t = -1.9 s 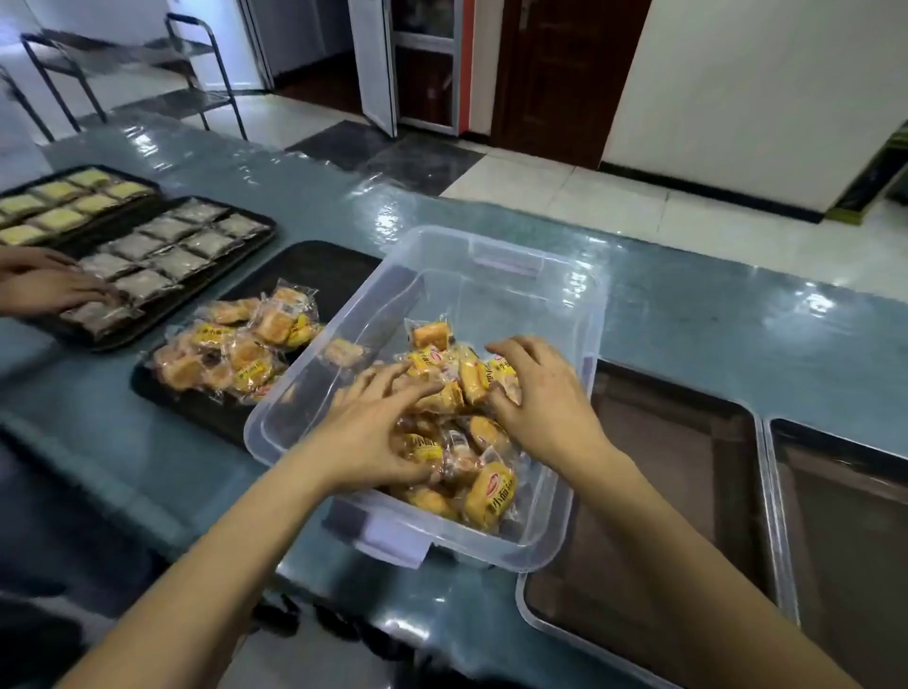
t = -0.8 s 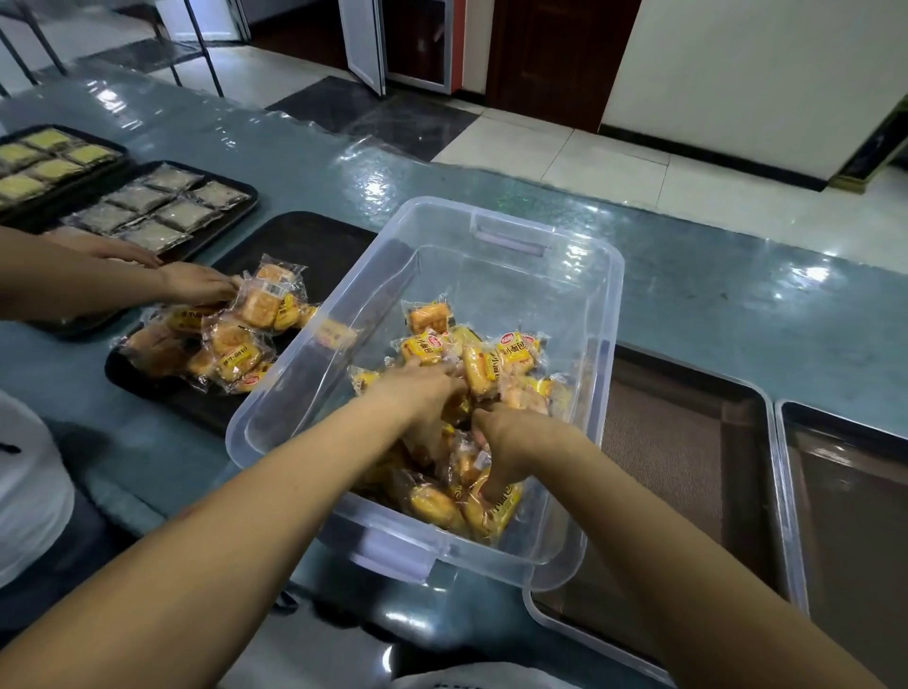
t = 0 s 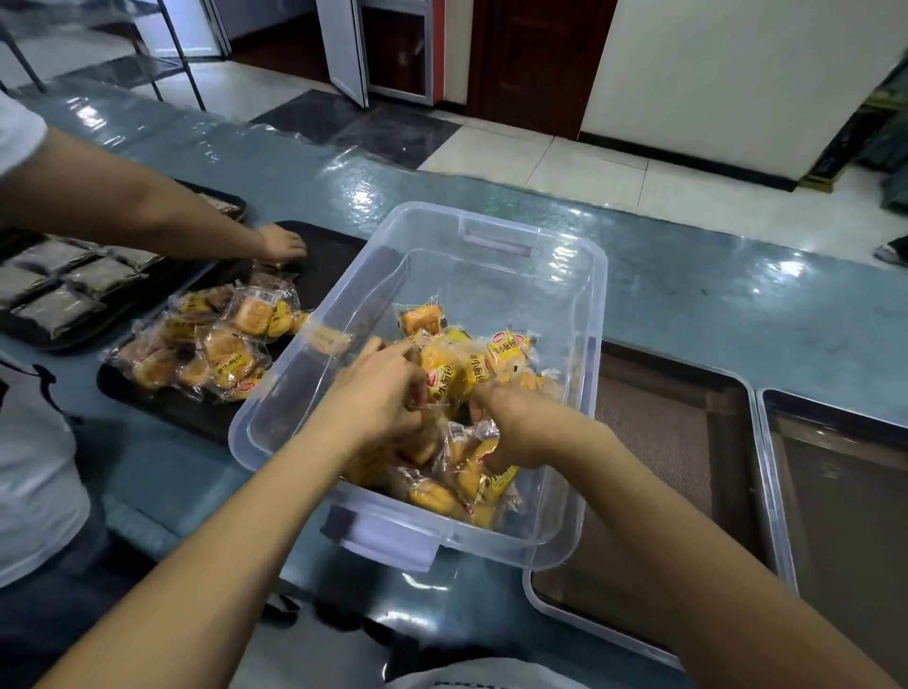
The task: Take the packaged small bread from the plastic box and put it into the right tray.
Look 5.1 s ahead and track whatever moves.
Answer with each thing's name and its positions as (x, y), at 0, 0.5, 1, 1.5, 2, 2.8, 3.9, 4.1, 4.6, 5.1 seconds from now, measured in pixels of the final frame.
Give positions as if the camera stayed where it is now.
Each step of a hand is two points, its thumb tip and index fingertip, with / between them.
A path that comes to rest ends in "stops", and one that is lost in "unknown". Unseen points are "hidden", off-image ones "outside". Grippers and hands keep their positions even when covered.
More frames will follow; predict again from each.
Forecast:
bunch of wrapped small breads: (431, 378) (415, 366) (408, 354) (412, 319) (557, 269) outside outside outside outside outside
bunch of wrapped small breads: (490, 433) (476, 418) (461, 410) (477, 351) (650, 302) outside outside outside outside outside
left hand: (425, 413)/(421, 406) (417, 400)/(404, 396) (411, 388)/(400, 383) (416, 356)/(409, 348) (580, 322)/(576, 307) outside outside outside outside outside
right hand: (487, 465)/(476, 405) (474, 434)/(459, 384) (445, 418)/(457, 385) (472, 363)/(477, 330) (654, 326)/(677, 283) outside outside outside outside outside

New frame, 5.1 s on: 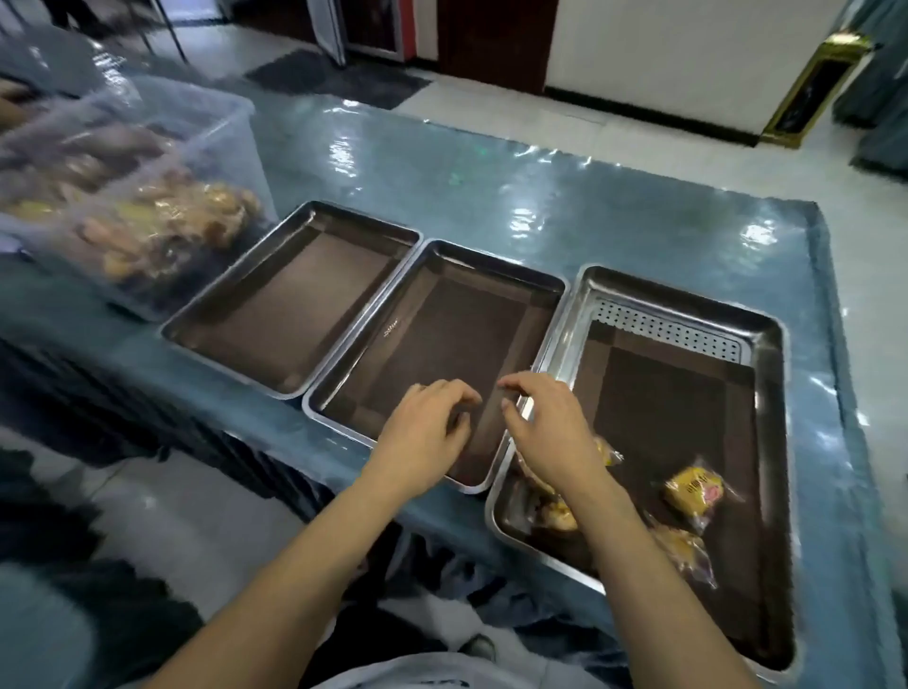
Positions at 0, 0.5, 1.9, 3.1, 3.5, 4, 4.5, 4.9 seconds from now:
bunch of wrapped small breads: hidden hidden hidden hidden (79, 196) (57, 156) (137, 194) (122, 182)
bunch of wrapped small breads: hidden hidden hidden hidden (168, 218) (154, 203) (171, 216) (170, 214)
left hand: (463, 415)/(476, 402) (238, 380)/(254, 364) outside/(6, 153) (51, 231)/(102, 211) (62, 218)/(101, 197) (45, 172)/(66, 148) (129, 202)/(152, 189) (116, 199)/(123, 186)
right hand: (503, 401)/(495, 384) (279, 351)/(267, 337) (66, 151)/(59, 141) (141, 212)/(157, 198) (161, 232)/(173, 210) (148, 210)/(158, 198) (149, 231)/(177, 197) (163, 218)/(175, 205)

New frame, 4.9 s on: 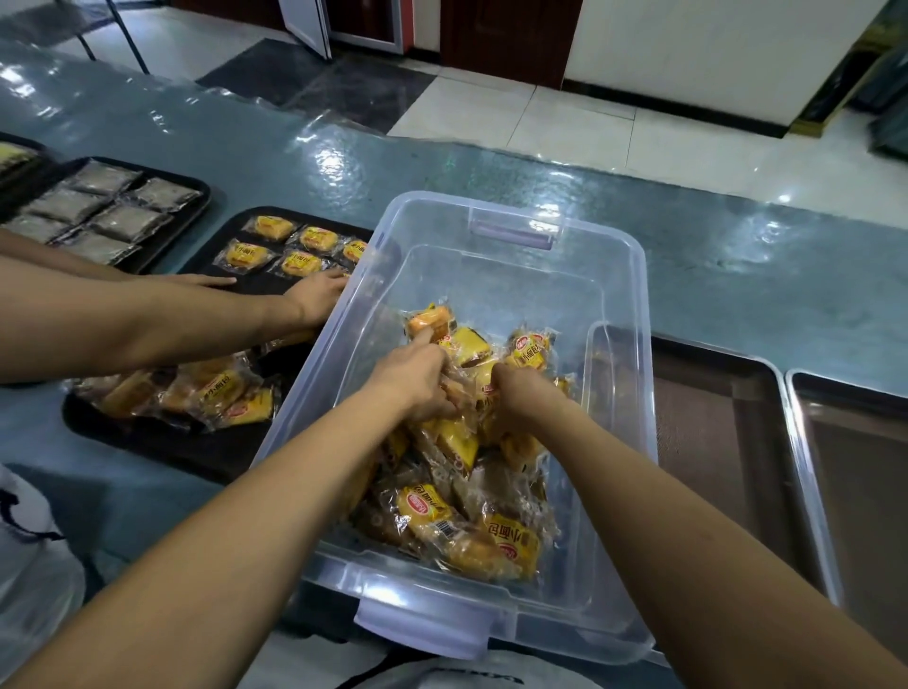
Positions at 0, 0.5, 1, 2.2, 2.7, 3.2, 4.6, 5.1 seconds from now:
bunch of wrapped small breads: (447, 376) (444, 347) (478, 293) outside outside outside outside outside
bunch of wrapped small breads: (504, 406) (519, 390) (585, 323) outside outside outside outside outside
left hand: (456, 412)/(442, 381) (456, 375)/(433, 346) (488, 334)/(472, 292) outside outside outside outside outside
right hand: (503, 417)/(499, 388) (528, 392)/(528, 382) (593, 332)/(616, 310) outside outside outside outside outside

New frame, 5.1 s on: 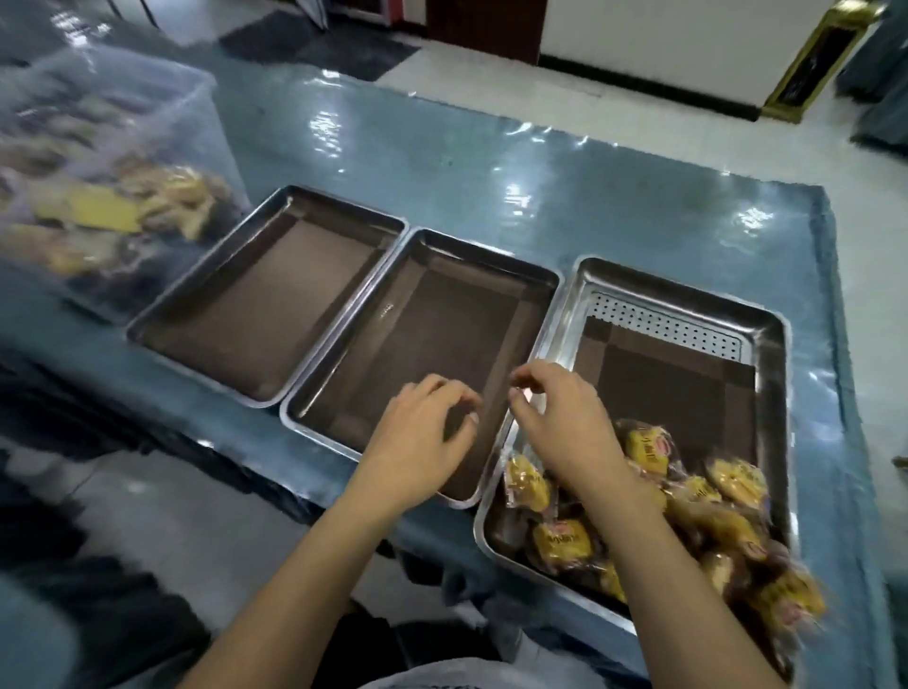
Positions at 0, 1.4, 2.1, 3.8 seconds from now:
left hand: (471, 416)/(478, 402) outside outside outside/(30, 216)
right hand: (512, 389)/(509, 378) outside outside (37, 256)/(73, 243)

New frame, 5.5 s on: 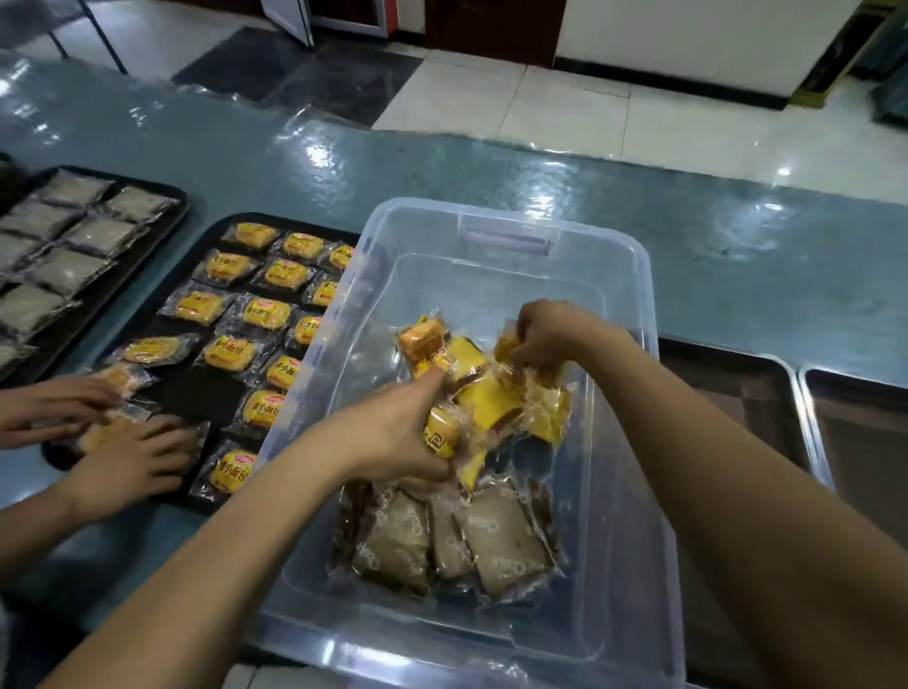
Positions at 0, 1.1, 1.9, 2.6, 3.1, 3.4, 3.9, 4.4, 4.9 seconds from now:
bunch of wrapped small breads: (440, 429) (445, 381) (446, 330) (574, 324) outside outside outside outside outside
bunch of wrapped small breads: (525, 358) (515, 378) (533, 326) (686, 300) outside outside outside outside outside
left hand: (457, 462)/(456, 385) (478, 382)/(450, 362) (478, 339)/(456, 307) (651, 368)/(610, 320) outside outside outside outside outside
right hand: (506, 357)/(522, 333) (505, 402)/(515, 344) (524, 338)/(537, 295) (713, 345)/(777, 258) outside outside outside outside outside

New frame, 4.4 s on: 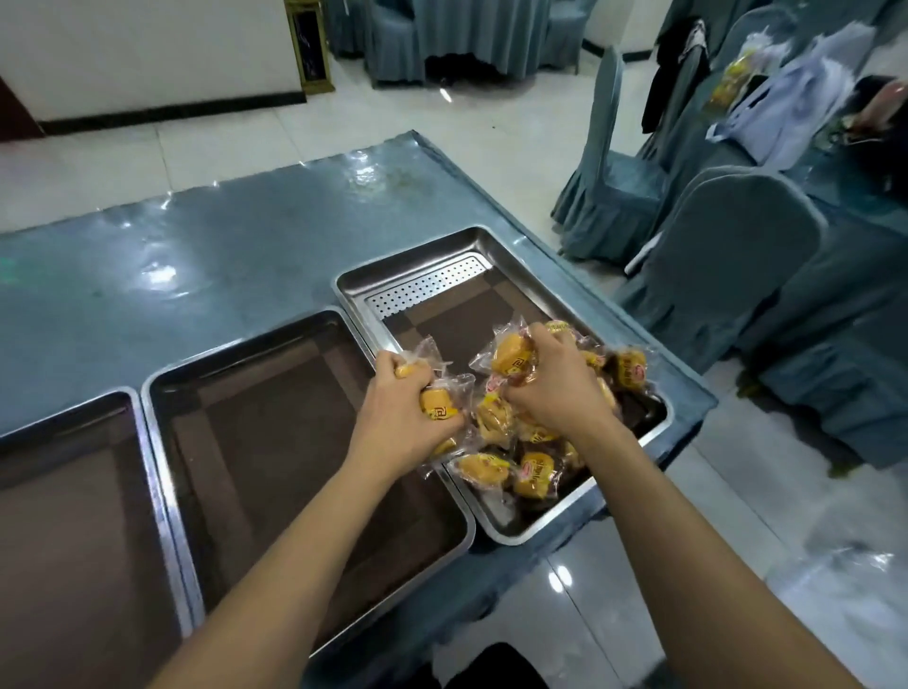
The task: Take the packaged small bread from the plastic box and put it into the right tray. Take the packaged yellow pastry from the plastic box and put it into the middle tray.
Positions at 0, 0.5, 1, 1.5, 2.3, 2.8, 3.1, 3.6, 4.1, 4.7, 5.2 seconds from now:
bunch of wrapped small breads: (434, 402) (460, 394) (450, 402) (450, 402) (450, 402) hidden hidden hidden hidden hidden hidden
left hand: (466, 417)/(442, 397) (491, 399)/(465, 373) (503, 405)/(467, 354) (459, 386)/(439, 372) outside/(147, 678) outside outside unknown
right hand: (502, 390)/(518, 352) (495, 372)/(491, 325) (499, 392)/(500, 329) (465, 359)/(452, 343) (162, 642)/(143, 634) outside outside outside outside outside outside

